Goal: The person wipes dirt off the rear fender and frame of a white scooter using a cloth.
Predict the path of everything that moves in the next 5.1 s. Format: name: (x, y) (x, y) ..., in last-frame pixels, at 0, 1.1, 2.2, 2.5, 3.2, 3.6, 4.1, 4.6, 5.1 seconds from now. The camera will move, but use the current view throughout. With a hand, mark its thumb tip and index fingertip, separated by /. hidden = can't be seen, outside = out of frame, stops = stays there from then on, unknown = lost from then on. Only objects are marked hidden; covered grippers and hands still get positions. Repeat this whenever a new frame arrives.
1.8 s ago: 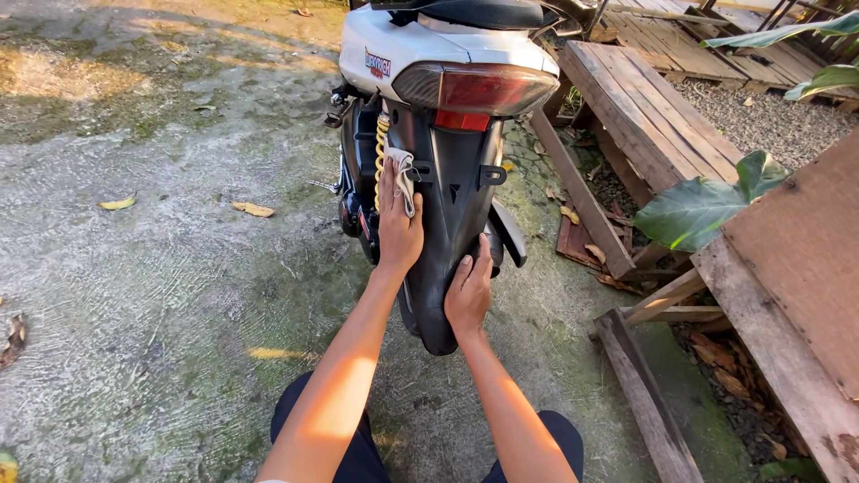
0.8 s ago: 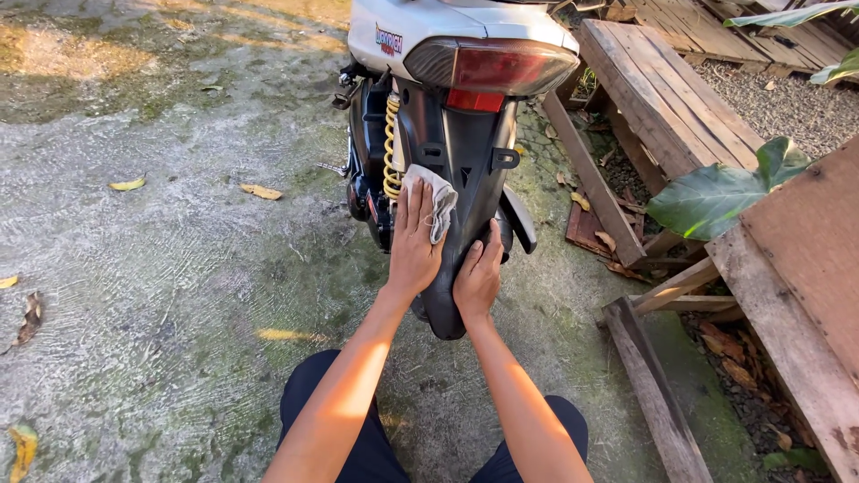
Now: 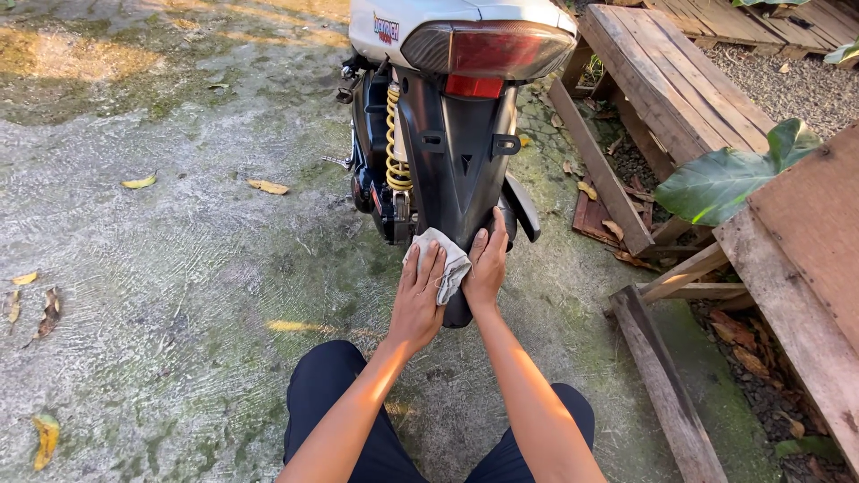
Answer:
light gray cloth: (439, 262) (446, 175) (444, 235) (445, 244) (440, 272) (450, 178) (454, 193) (453, 225) (450, 248)
left hand: (445, 290)/(446, 251) (452, 198)/(458, 160) (451, 263)/(458, 226) (451, 271)/(458, 235) (448, 292)/(447, 258) (455, 203)/(458, 161) (450, 217)/(472, 181) (451, 250)/(472, 215) (446, 274)/(469, 238)

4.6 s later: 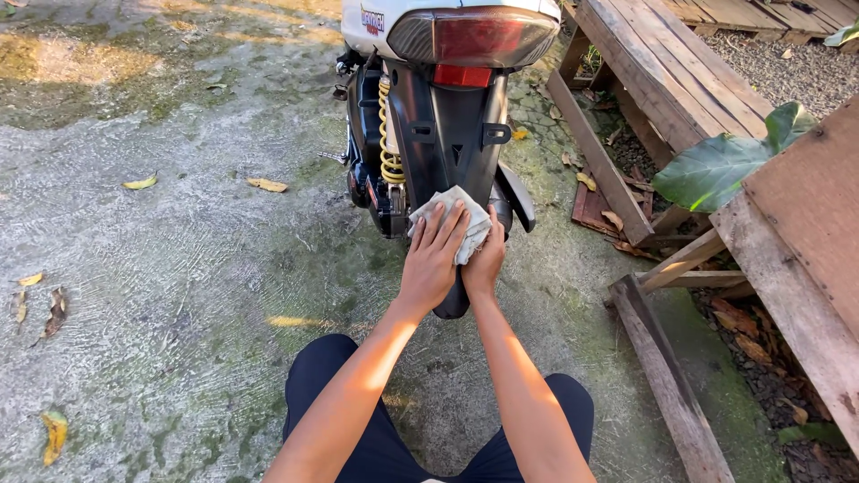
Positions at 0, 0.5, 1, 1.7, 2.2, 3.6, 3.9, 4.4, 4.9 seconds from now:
light gray cloth: (451, 221) (449, 245) (446, 269) (456, 165) (457, 181) (455, 190) (451, 201) (458, 230) (460, 256)
left hand: (450, 247)/(470, 211) (446, 271)/(467, 235) (445, 300)/(459, 259) (464, 193)/(480, 155) (463, 209)/(477, 171) (408, 261)/(418, 236) (409, 250)/(422, 225) (417, 252)/(434, 228) (414, 254)/(436, 227)
right hand: (477, 225)/(488, 203) (483, 224)/(488, 204) (484, 225)/(488, 204) (489, 224)/(492, 203) (485, 222)/(489, 202) (427, 197)/(430, 167) (426, 204)/(430, 177) (427, 235)/(434, 208) (434, 262)/(439, 236)

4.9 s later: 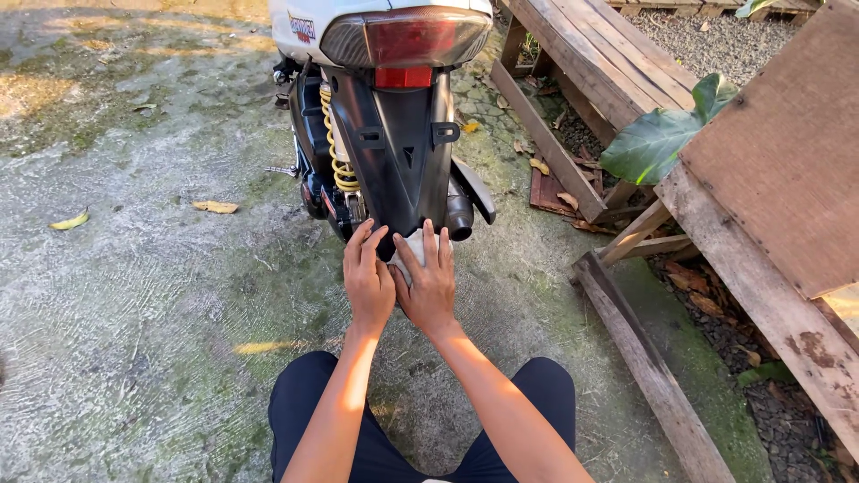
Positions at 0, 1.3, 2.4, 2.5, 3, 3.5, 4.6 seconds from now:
light gray cloth: (416, 252) (450, 194) (440, 206) (439, 214) (436, 246) (434, 281) (439, 176)
left hand: (370, 256)/(388, 226) (400, 194)/(391, 161) (398, 190)/(392, 158) (398, 192)/(392, 159) (397, 195)/(392, 160) (398, 195)/(395, 161) (406, 203)/(399, 165)
right hand: (391, 262)/(392, 234) (444, 186)/(462, 153) (420, 212)/(435, 179) (418, 221)/(433, 189) (415, 252)/(427, 223) (412, 289)/(424, 259) (418, 178)/(434, 147)

